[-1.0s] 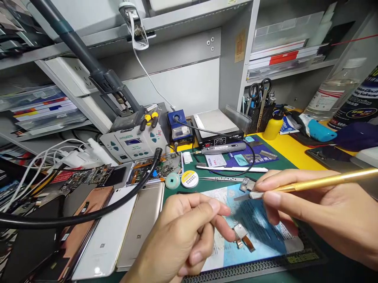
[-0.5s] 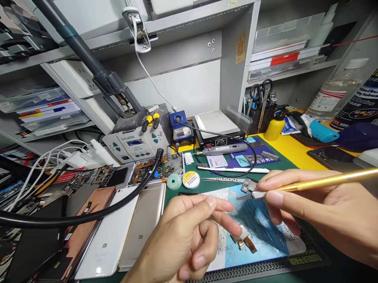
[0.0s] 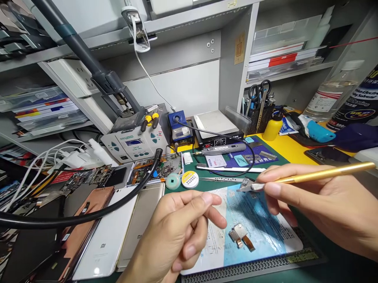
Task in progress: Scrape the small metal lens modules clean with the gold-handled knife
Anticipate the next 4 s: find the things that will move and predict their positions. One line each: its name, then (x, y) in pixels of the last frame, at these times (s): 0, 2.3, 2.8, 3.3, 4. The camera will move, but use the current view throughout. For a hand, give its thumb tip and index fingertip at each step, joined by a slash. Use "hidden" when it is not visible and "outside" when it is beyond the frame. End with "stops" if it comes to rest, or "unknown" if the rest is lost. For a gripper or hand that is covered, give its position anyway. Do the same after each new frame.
gold-handled knife: (308, 177) hidden (302, 168) (298, 187) (296, 188)
metal lens module with orange flex cable: (240, 234) (240, 234) (240, 234) (240, 234) (229, 225)

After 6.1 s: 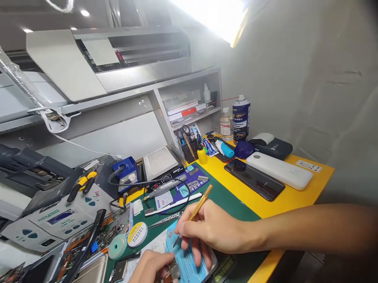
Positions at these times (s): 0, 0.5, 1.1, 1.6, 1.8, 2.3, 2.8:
gold-handled knife: (194, 214) (195, 209) (214, 222) (199, 218) (199, 218) (195, 215) (191, 215)
right hand: (174, 237)/(183, 242) (175, 226)/(183, 239) (182, 260)/(190, 258) (181, 250)/(186, 253) (180, 251)/(185, 251) (178, 244)/(186, 245) (170, 239)/(184, 244)

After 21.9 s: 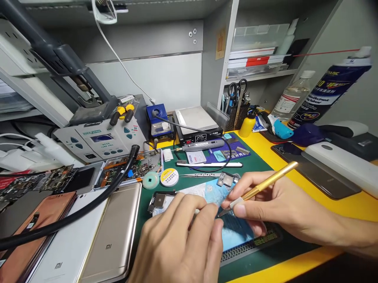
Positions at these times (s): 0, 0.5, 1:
left hand: (211, 223)/(220, 213) (204, 220)/(218, 219) (201, 198)/(195, 204)
right hand: (235, 211)/(230, 202) (237, 213)/(231, 203) (238, 201)/(228, 195)

